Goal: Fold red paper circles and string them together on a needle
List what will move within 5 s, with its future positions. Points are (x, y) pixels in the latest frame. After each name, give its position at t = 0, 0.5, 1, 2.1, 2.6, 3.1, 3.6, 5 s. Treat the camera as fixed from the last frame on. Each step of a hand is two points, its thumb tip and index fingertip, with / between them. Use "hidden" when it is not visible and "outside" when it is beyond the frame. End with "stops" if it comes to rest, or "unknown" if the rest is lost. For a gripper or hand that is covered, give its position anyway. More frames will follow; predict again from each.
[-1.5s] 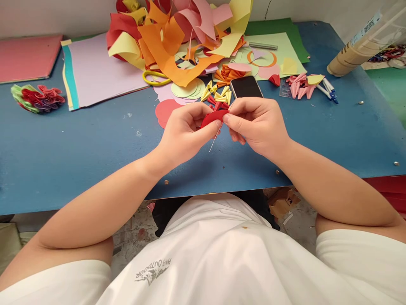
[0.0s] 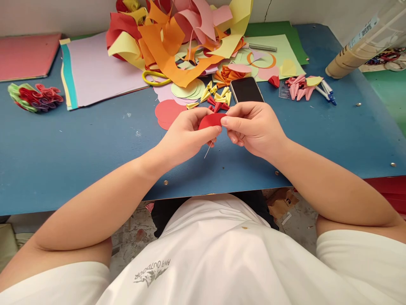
red paper circle: (212, 120) (213, 118) (213, 121) (216, 130) (221, 131) (220, 137) (221, 139) (219, 141)
long thin needle: (208, 150) (211, 149) (213, 150) hidden hidden hidden hidden (242, 147)
left hand: (228, 132)/(217, 129) (229, 131)/(221, 129) (230, 134)/(218, 130) (225, 108)/(210, 115) (225, 118)/(214, 118) (224, 124)/(221, 123) (223, 132)/(215, 135) (227, 129)/(216, 129)
right hand: (207, 122)/(227, 124) (208, 119)/(225, 123) (206, 124)/(227, 129) (214, 123)/(227, 128) (215, 122)/(225, 129) (211, 128)/(225, 133) (218, 130)/(226, 137) (214, 134)/(224, 136)

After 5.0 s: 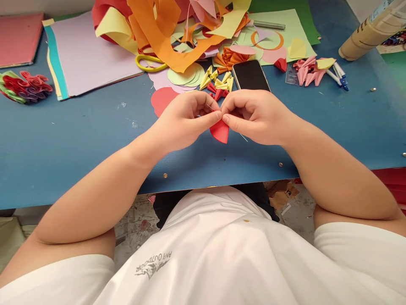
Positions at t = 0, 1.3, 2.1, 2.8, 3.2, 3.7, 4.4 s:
red paper circle: (219, 130) (210, 98) (209, 102) stops
long thin needle: (244, 137) hidden hidden hidden (204, 137) (206, 135) hidden
left hand: (228, 118)/(216, 118) (225, 116)/(218, 106) (228, 110)/(216, 111) (226, 115)/(217, 108) (226, 115)/(211, 114) (229, 111)/(214, 111) (223, 113)/(211, 118)
right hand: (214, 124)/(225, 125) (218, 91)/(225, 104) (212, 95)/(226, 107) (212, 103)/(221, 107) (211, 105)/(223, 109) (209, 99)/(225, 108) (210, 101)/(226, 112)

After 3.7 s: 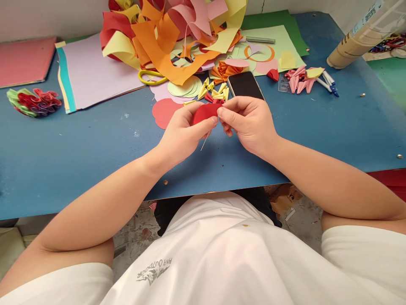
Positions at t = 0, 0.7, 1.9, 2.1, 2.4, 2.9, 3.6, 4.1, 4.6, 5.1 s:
left hand: (225, 121)/(212, 121) (220, 122)/(208, 127) (215, 121)/(207, 124) (216, 119)/(204, 124) (216, 117)/(205, 124) (218, 121)/(208, 127) (222, 122)/(207, 126) (219, 122)/(208, 127) (221, 123)/(213, 127) (223, 124)/(214, 128)
right hand: (206, 110)/(221, 117) (207, 112)/(222, 121) (205, 111)/(214, 117) (204, 113)/(214, 117) (205, 110)/(216, 116) (202, 113)/(217, 118) (202, 115)/(218, 118) (202, 114)/(219, 119) (204, 115)/(214, 116) (201, 117)/(216, 120)

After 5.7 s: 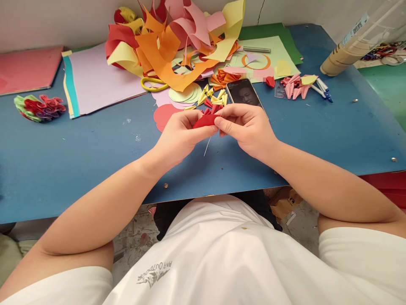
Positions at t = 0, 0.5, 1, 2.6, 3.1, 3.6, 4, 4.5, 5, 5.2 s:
right hand: (205, 124)/(213, 123) (208, 126)/(214, 127) (201, 124)/(215, 125) (203, 122)/(224, 125) (202, 123)/(216, 124) (206, 125)/(217, 124) (209, 124)/(216, 123) (202, 125)/(221, 127) (204, 129)/(215, 126) (203, 127)/(214, 126)

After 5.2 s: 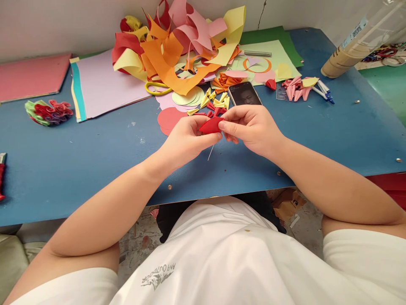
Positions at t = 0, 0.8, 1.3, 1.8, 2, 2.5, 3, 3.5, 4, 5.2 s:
left hand: (225, 138)/(221, 138) (225, 137)/(219, 138) (223, 138)/(213, 131) (226, 137)/(210, 128) (229, 136)/(212, 130) (229, 134)/(215, 131) (226, 136)/(216, 133) (227, 132)/(210, 135) (223, 132)/(210, 134) (218, 129)/(214, 128)
right hand: (206, 129)/(218, 128) (205, 127)/(223, 130) (209, 129)/(222, 127) (212, 125)/(226, 122) (212, 127)/(226, 125) (210, 127)/(226, 126) (216, 128)/(227, 127) (213, 118)/(226, 127) (214, 123)/(223, 127) (210, 126)/(218, 127)

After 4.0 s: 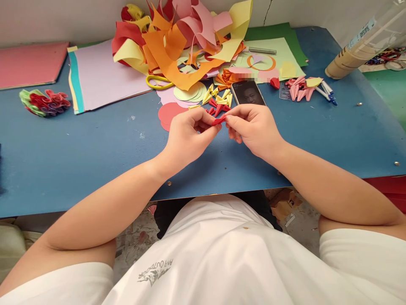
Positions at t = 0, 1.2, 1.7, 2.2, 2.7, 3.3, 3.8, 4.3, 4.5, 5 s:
red paper circle: (219, 121) (215, 117) (218, 119) (217, 118) (222, 117) (222, 119) (223, 124) (223, 124) (225, 123) (221, 112)
long thin needle: hidden hidden hidden hidden (208, 143) (210, 146) (215, 147) (215, 146) (214, 148) (210, 144)
left hand: (224, 130)/(212, 131) (220, 126)/(216, 125) (223, 127)/(217, 131) (227, 129)/(219, 125) (235, 114)/(223, 123) (235, 124)/(221, 116) (231, 129)/(217, 125) (232, 128)/(215, 125) (231, 128)/(216, 123) (219, 115)/(204, 118)
right hand: (216, 120)/(225, 124) (212, 122)/(221, 124) (216, 120)/(226, 124) (213, 120)/(226, 124) (213, 115)/(228, 120) (208, 118)/(227, 121) (206, 123)/(224, 123) (206, 120)/(224, 123) (207, 120)/(224, 123) (206, 127)/(213, 127)

